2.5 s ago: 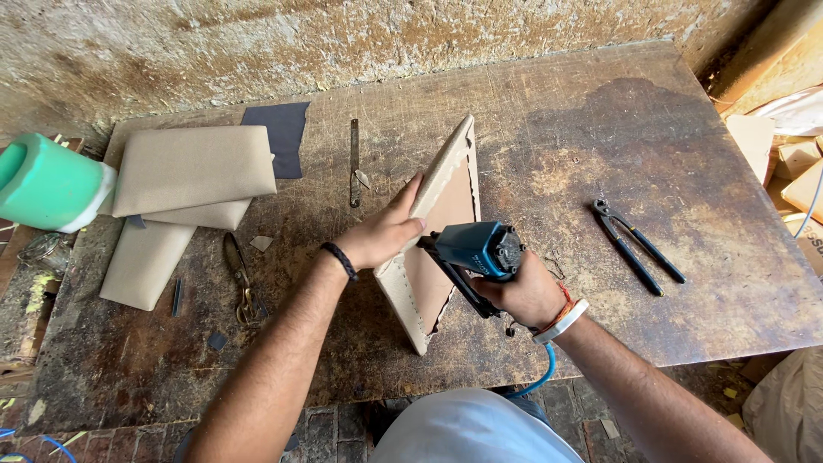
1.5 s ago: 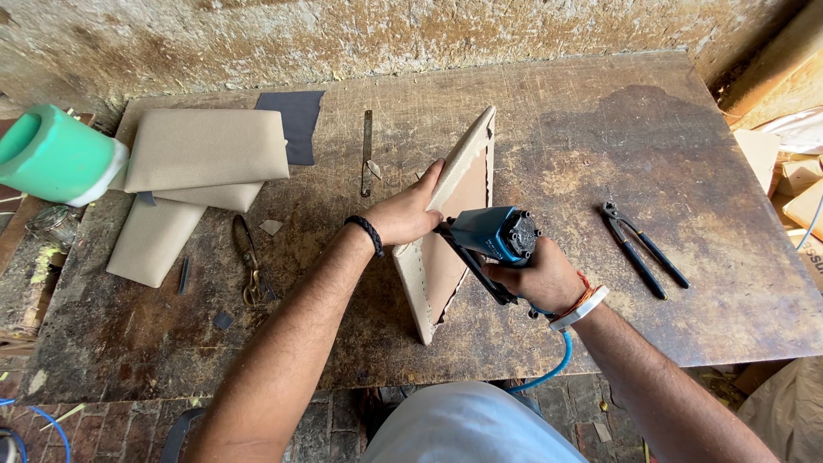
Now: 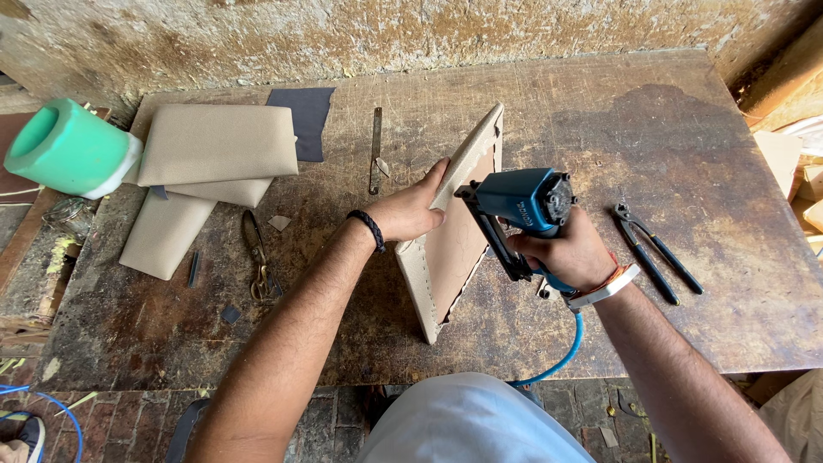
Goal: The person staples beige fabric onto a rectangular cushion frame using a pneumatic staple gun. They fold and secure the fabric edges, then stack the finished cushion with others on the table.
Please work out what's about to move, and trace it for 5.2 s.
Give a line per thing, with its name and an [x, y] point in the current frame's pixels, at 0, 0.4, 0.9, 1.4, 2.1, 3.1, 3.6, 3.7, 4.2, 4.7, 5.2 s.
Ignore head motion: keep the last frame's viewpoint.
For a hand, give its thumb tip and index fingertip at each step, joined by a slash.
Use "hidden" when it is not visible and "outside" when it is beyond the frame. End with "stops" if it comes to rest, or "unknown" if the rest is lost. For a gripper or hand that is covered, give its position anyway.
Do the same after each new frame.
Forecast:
blue pneumatic staple gun: [514, 208] [502, 223] [500, 240] [502, 259] [516, 251] [555, 278] [561, 287] stops
rectangular beige cushion panel: [453, 229] [454, 232] [454, 226] [452, 224] [446, 224] [448, 225] [404, 293] [406, 293] [388, 297] [361, 307] [361, 310]
small grey fabric scrap: hidden hidden hidden hidden hidden hidden hidden hidden hidden [448, 294] [537, 192]
left hand: [441, 220]/[440, 159] [443, 236]/[441, 156] [422, 188]/[443, 168] [406, 185]/[437, 169] [411, 198]/[422, 174] [387, 206]/[398, 201] [329, 359]/[336, 338] [344, 354]/[338, 334] [308, 325]/[293, 318] [346, 340]/[306, 319] [328, 348]/[281, 345]
right hand: [513, 246]/[516, 237] [505, 259]/[510, 251] [501, 281]/[504, 275] [498, 297]/[501, 264] [514, 287]/[523, 283] [542, 306]/[550, 272] [475, 292]/[477, 280] [465, 288]/[468, 268] [475, 254]/[484, 249] [451, 302]/[444, 297] [508, 273]/[511, 252]

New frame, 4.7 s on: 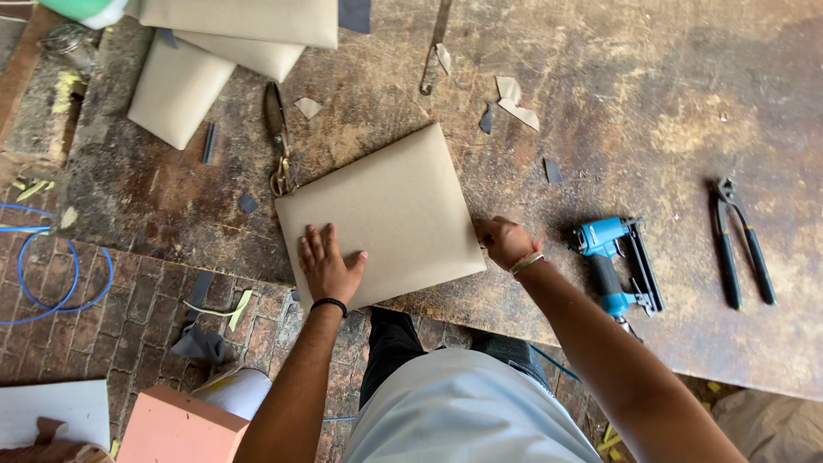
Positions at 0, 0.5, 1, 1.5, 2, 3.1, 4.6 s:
rectangular beige cushion panel: [383, 216] [384, 219] [400, 220] [489, 204] [499, 220] stops
rectangular beige cushion panel: [244, 13] [244, 13] [244, 13] [244, 13] outside [397, 120] [332, 112]
small grey fabric scrap: [482, 231] [629, 138] stops
left hand: [364, 253]/[326, 223] [345, 257]/[298, 243] [363, 262]/[325, 255] [391, 238]/[400, 236] [319, 45]/[332, 60] [429, 248]/[407, 241] [274, 119]/[281, 120]
right hand: [482, 239]/[476, 232] [556, 226]/[568, 202] [476, 236]/[491, 218] [406, 226]/[438, 175] [399, 239]/[436, 184] [438, 179]/[483, 157] [392, 200]/[398, 187]

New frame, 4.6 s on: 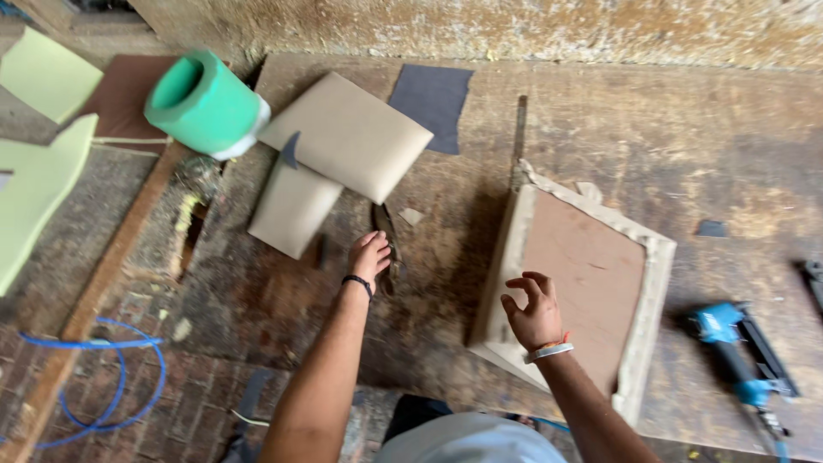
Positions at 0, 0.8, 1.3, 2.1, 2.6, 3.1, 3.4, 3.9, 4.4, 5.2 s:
rectangular beige cushion panel: [347, 135] [352, 110] [586, 279] [583, 298] [593, 294] [584, 298] [583, 297] [583, 297] [583, 298] [460, 255]
pointed grey and beige fabric scrap: [291, 150] [288, 121] [540, 200] [527, 228] [551, 221] [532, 230] [511, 221] [481, 261] [472, 258] [472, 258]
left hand: [385, 229]/[383, 227] [367, 164]/[368, 166] [500, 306]/[506, 305] [494, 320]/[475, 301] [525, 324]/[509, 332] [523, 287]/[526, 263] [523, 249]/[527, 220] [487, 274]/[471, 247] [511, 325]/[503, 283] [418, 247]/[408, 240]
right hand: [506, 297]/[510, 284] [516, 292]/[516, 289] [612, 347]/[631, 333] [590, 342]/[625, 322] [570, 327]/[598, 302] [553, 346]/[579, 309] [551, 343]/[577, 309] [550, 342]/[576, 307] [606, 349]/[631, 361] [599, 349]/[612, 369]

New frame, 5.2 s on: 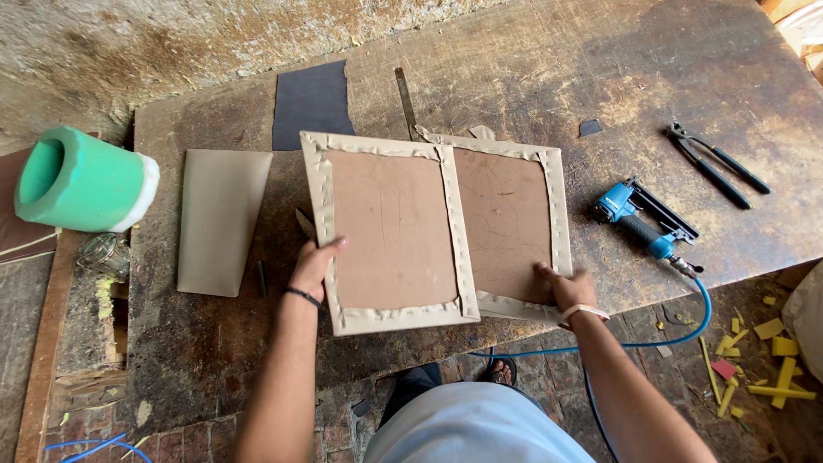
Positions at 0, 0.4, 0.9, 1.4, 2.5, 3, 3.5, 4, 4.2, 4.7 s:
rectangular beige cushion panel: [504, 228] [605, 185] [535, 205] [485, 215] [536, 227] stops
rectangular beige cushion panel: [390, 231] [412, 246] [440, 235] hidden hidden hidden hidden hidden hidden hidden
tapered beige cushion panel: [221, 220] [221, 220] [221, 220] [221, 220] [222, 213] [221, 212] [362, 162] [483, 215] stops
left hand: [345, 238]/[336, 236] [359, 249]/[365, 246] [426, 225]/[427, 223] [437, 235]/[404, 223] [238, 283]/[210, 287] [179, 254]/[196, 257] [336, 252]/[354, 232] [476, 356]/[477, 360] [436, 288]/[436, 279] [426, 262]/[417, 268]
right hand: [536, 264]/[555, 278] [687, 246]/[698, 264] [600, 267]/[594, 276] [557, 259]/[562, 277] [400, 258]/[400, 246] [397, 264]/[400, 258] [446, 237]/[452, 219] [510, 273]/[534, 238] [540, 272]/[549, 248] [539, 259]/[540, 262]

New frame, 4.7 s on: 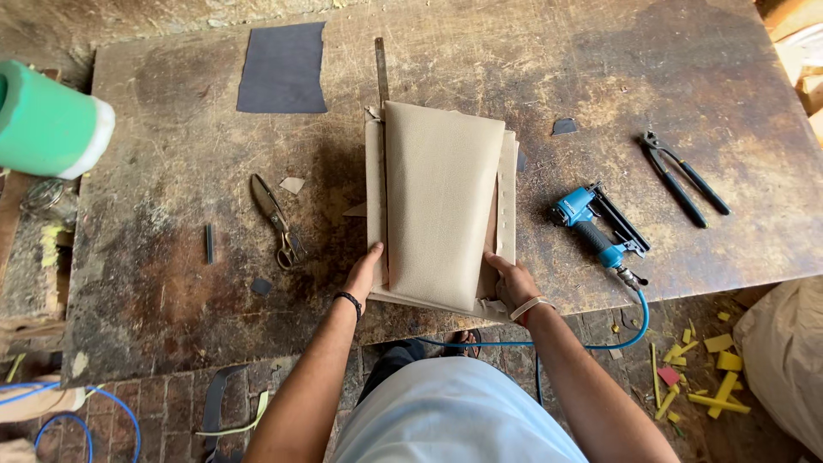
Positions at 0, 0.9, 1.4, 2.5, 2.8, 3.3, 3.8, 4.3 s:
rectangular beige cushion panel: [499, 219] [515, 209] [405, 222] outside outside outside outside outside
tapered beige cushion panel: [440, 203] [447, 191] [333, 263] outside outside outside outside outside
left hand: [380, 244]/[376, 249] [385, 233]/[394, 231] [314, 356]/[322, 347] outside outside outside outside outside
right hand: [490, 255]/[494, 257] [517, 247]/[500, 246] [437, 272]/[421, 270] outside outside outside outside outside

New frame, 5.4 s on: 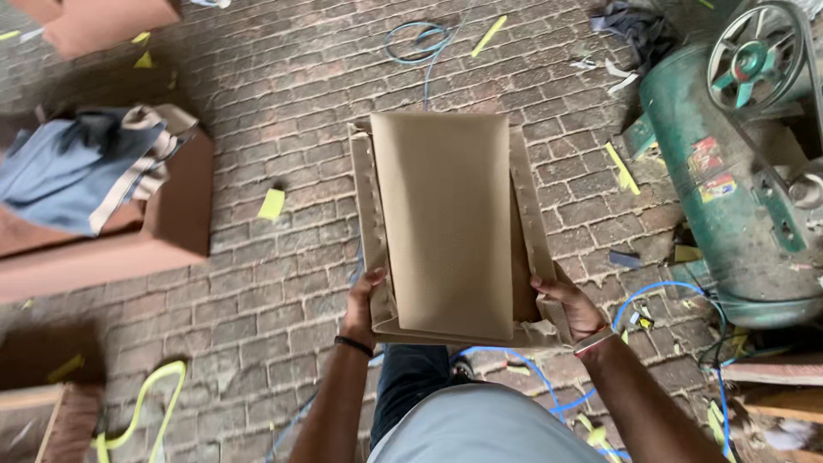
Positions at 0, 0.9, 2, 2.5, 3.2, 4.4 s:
rectangular beige cushion panel: [525, 238] outside outside outside outside outside
tapered beige cushion panel: [446, 221] outside outside outside outside outside
left hand: [377, 272]/[394, 268] outside outside outside outside outside
right hand: [535, 282]/[519, 254] outside outside outside outside outside

